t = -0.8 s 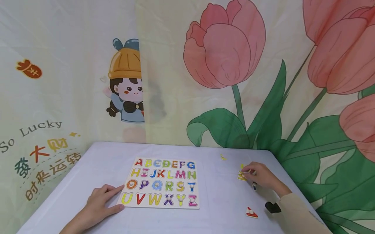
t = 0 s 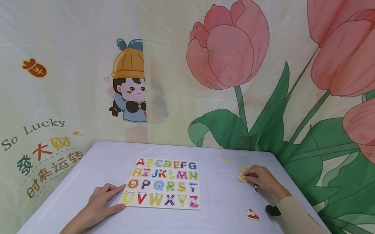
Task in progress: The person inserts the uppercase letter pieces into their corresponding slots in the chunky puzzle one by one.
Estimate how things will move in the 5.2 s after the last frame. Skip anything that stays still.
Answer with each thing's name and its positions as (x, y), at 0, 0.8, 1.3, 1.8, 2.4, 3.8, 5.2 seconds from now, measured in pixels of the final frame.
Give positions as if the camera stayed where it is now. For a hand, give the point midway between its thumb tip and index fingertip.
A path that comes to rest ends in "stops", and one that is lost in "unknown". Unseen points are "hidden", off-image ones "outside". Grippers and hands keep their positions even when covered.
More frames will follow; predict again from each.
yellow letter W piece: (242, 177) (206, 184) (170, 193) (154, 199) stops
red letter V piece: (253, 215) (253, 215) (253, 215) (253, 215) (253, 215) (253, 214) (191, 197)
right hand: (242, 178) (206, 185) (169, 195) (154, 200) (152, 201) (253, 214) (188, 198)

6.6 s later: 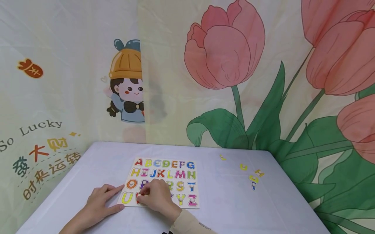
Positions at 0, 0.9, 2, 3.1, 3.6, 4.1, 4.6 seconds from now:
blue letter J piece: (254, 186) (254, 186) (254, 185) (233, 189) stops
right hand: (136, 198) (204, 181) (253, 187) (234, 190) stops

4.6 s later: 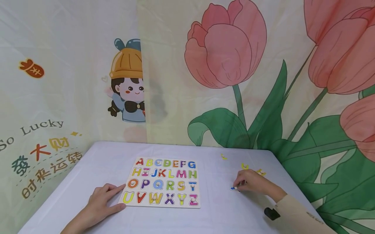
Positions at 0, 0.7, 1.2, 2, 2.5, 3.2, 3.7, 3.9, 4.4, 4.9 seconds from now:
blue letter J piece: (234, 189) (211, 186) (179, 175) (154, 174) stops
right hand: (235, 191) (211, 187) (177, 177) (154, 173) (152, 173) (152, 174) (175, 166) (198, 159) (225, 156) (222, 157)

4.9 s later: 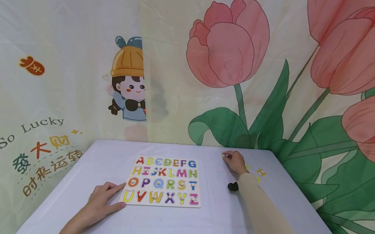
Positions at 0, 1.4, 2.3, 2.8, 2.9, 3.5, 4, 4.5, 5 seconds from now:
yellow letter L piece: (224, 156) (181, 165) (170, 172) stops
right hand: (223, 157) (178, 166) (166, 173) (166, 173) (166, 173) (183, 165) (229, 159) (244, 165) (244, 167)

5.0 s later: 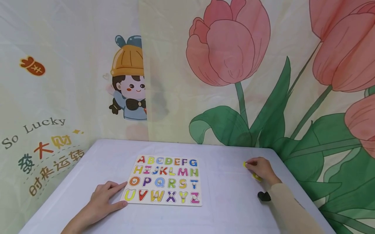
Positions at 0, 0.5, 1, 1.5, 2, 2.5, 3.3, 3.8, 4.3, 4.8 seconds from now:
yellow letter U piece: (245, 164) (246, 164) (221, 163) (180, 177) (142, 190) (129, 195) stops
right hand: (246, 166) (246, 165) (222, 163) (179, 179) (141, 191) (131, 195) (125, 194) (124, 195) (128, 194) (174, 173)

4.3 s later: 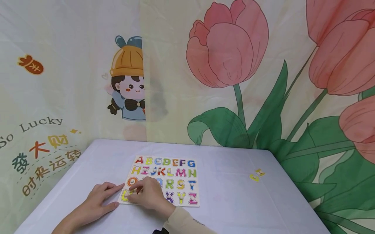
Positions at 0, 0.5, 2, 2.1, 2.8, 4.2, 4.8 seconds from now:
yellow letter B piece: (254, 177) (254, 177) (254, 178) (254, 178) (255, 178) (159, 161) (149, 161)
right hand: (126, 195) (173, 173) (254, 179) (255, 180) (254, 179) (157, 161) (148, 160)

